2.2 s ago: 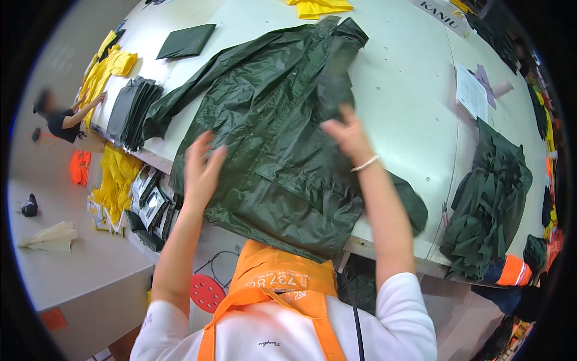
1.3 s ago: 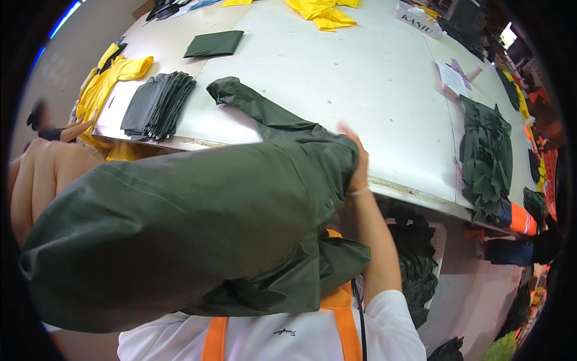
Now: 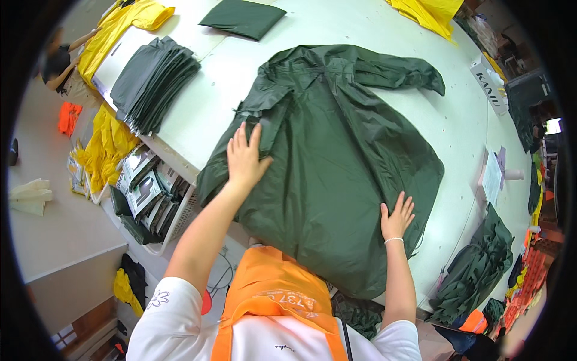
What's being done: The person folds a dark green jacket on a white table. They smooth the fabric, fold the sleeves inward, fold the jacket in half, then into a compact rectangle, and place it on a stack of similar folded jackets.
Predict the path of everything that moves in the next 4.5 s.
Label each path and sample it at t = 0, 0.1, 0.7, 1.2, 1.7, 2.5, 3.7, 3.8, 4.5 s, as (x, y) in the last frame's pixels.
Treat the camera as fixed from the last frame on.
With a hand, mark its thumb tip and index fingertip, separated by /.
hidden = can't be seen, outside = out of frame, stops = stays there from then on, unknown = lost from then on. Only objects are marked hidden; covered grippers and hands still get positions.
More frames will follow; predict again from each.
dark green rain jacket: (325, 167) (328, 167) (320, 161) (320, 161) (320, 161) (338, 166) (329, 141) (330, 141) (327, 154)
left hand: (266, 158)/(254, 127) (253, 139)/(244, 120) (277, 94)/(274, 70) (303, 84)/(299, 57) (236, 125)/(233, 103) (170, 169)/(176, 174) (211, 144)/(210, 132) (210, 140)/(208, 131) (213, 131)/(201, 135)

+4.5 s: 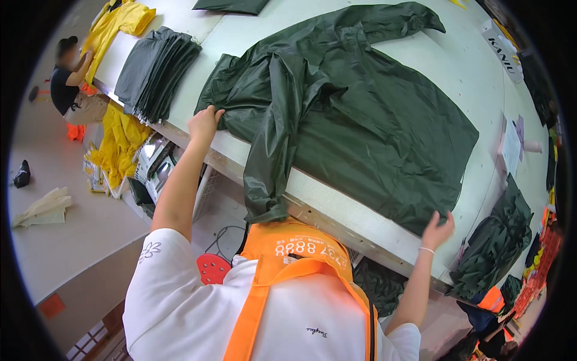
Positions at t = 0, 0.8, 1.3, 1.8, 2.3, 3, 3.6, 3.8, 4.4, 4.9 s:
dark green rain jacket: (343, 122) (351, 127) (356, 125) (358, 128) (352, 126) (345, 142) (338, 153) (329, 154) (330, 163) (330, 166)
left hand: (223, 110)/(210, 116) (220, 111)/(212, 109) (338, 138)/(344, 104) (334, 142)/(345, 105) (336, 140)/(346, 105) (328, 43)/(312, 28) (242, 118)/(239, 97) (247, 144)/(248, 121) (269, 174)/(278, 151) (272, 171)/(279, 155)
right hand: (425, 212)/(434, 211) (443, 204)/(449, 203) (483, 218)/(474, 224) (455, 204)/(454, 208) (455, 199)/(465, 196) (447, 118)/(452, 96) (438, 217)/(437, 197) (409, 222)/(416, 203) (314, 52)/(311, 49) (486, 73)/(477, 69)

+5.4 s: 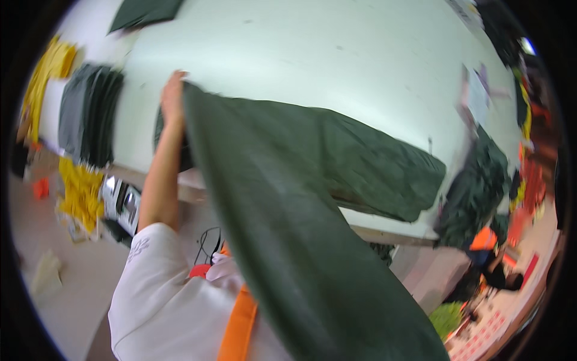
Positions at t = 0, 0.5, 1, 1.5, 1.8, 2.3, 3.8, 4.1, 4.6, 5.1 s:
dark green rain jacket: (302, 158) (344, 168) (337, 159) (327, 152) (337, 156) (326, 151) (334, 158) (331, 155) (317, 148) (298, 141)
left hand: (187, 90)/(188, 75) (228, 120)/(234, 97) (285, 175)/(284, 127) stops
right hand: (467, 279)/(466, 275) (450, 206)/(444, 206) (436, 191)/(429, 196) (451, 172)/(445, 169) (426, 164)/(418, 159) (437, 175)/(431, 175) (391, 188)/(411, 178) (403, 195)/(421, 199) (357, 178)/(380, 158) (378, 141)/(392, 129)

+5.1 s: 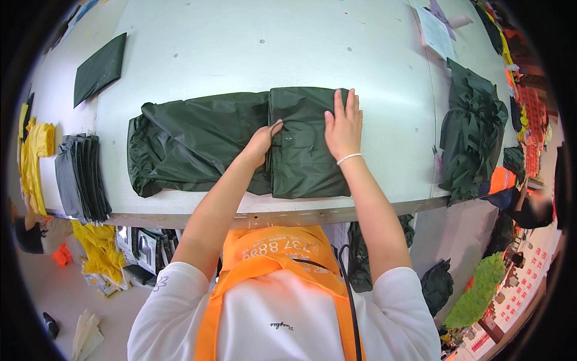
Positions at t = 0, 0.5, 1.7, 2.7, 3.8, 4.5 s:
dark green rain jacket: (248, 143) (245, 136) (179, 152) (179, 152) (190, 157) (247, 147)
folded dark green rain pants: (100, 69) (100, 69) (100, 69) (236, 111) (240, 157) hidden
left hand: (286, 121)/(288, 129) (272, 125)/(275, 126) (268, 177)/(259, 129) (256, 184)/(248, 151) (131, 183)/(120, 198) (268, 206)/(272, 196)
right hand: (329, 111)/(339, 92) (303, 132)/(318, 108) (144, 60)/(153, 65) (296, 143)/(283, 135) (271, 174)/(266, 143) (302, 143)/(291, 133)

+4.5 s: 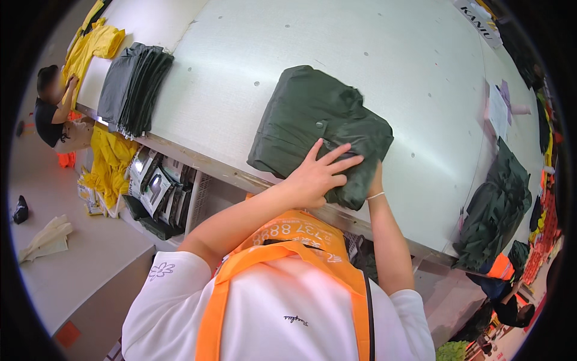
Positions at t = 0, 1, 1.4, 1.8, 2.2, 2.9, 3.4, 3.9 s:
dark green rain jacket: (320, 134) (329, 160) (324, 169) (318, 168) (319, 168) (314, 157) (248, 86) (245, 95)
left hand: (322, 191)/(331, 183) (311, 177)/(261, 146) (307, 211)/(273, 181) (304, 210)/(278, 190) (305, 210)/(278, 187) (285, 183)/(266, 174) (257, 135)/(252, 127) (132, 88)/(129, 83)
right hand: (367, 153)/(360, 141) (356, 201)/(375, 192) (367, 167)/(369, 170) (353, 163)/(365, 162) (349, 163)/(363, 151) (328, 176)/(352, 144) (224, 131)/(248, 99) (241, 131)/(240, 98)

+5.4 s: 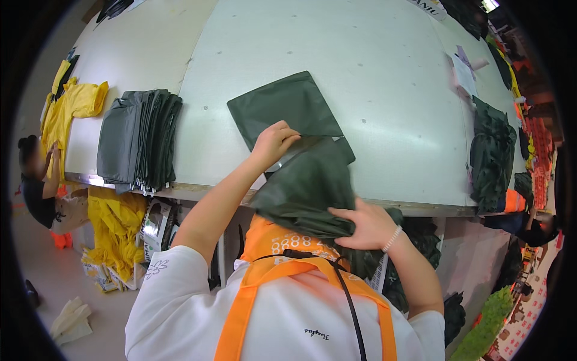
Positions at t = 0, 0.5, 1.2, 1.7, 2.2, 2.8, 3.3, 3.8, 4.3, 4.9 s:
dark green rain jacket: (307, 194) (308, 173) (333, 193) (332, 183) (336, 161) (322, 116) (340, 121) (359, 119) (368, 110) (379, 127)
dark green storage pouch: (287, 116) (308, 116) (282, 122) (358, 122) (358, 100) (317, 127) (332, 127) (350, 123) (349, 118) (359, 129)
left hand: (297, 140)/(296, 137) (265, 172)/(269, 164) (345, 144)/(337, 135) (291, 175)/(299, 138) (308, 166)/(312, 144) (307, 156)/(310, 148) (313, 122)/(312, 119) (336, 149)/(367, 104) (342, 120)/(384, 123) (347, 150)/(381, 114)
right hand: (341, 240)/(334, 210) (320, 202)/(328, 178) (316, 185)/(322, 175) (349, 150)/(363, 131) (354, 119)/(370, 105) (328, 180)/(326, 177) (342, 163)/(335, 159) (348, 159)/(340, 153) (349, 148)/(336, 145) (363, 165)/(364, 160)

